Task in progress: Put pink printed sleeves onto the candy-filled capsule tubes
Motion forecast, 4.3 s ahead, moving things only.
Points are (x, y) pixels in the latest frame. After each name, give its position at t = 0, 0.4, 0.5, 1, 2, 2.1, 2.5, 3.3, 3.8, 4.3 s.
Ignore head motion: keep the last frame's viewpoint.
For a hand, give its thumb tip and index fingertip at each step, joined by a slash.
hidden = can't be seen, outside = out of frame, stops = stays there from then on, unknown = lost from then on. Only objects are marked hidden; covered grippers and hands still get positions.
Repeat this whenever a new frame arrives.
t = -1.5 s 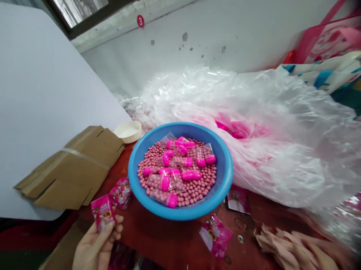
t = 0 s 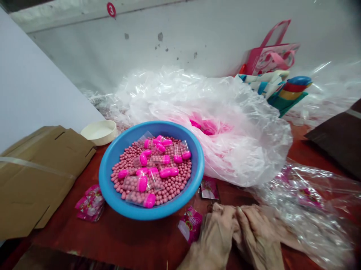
clear candy tube with pink cap: (169, 173) (169, 173) (169, 173) (164, 170) (155, 164) (155, 165) (151, 174) (208, 223) (162, 177) (168, 186)
pale pink cloth: (254, 225) (265, 226) stops
right hand: (237, 218)/(235, 213) (199, 180)/(194, 181) (166, 174)/(163, 172) (158, 179)/(155, 169) (156, 172)/(155, 166) (155, 169)/(158, 169) (158, 174)/(157, 174) (192, 242)/(197, 228) (196, 214)/(196, 215) (197, 214)/(191, 217)

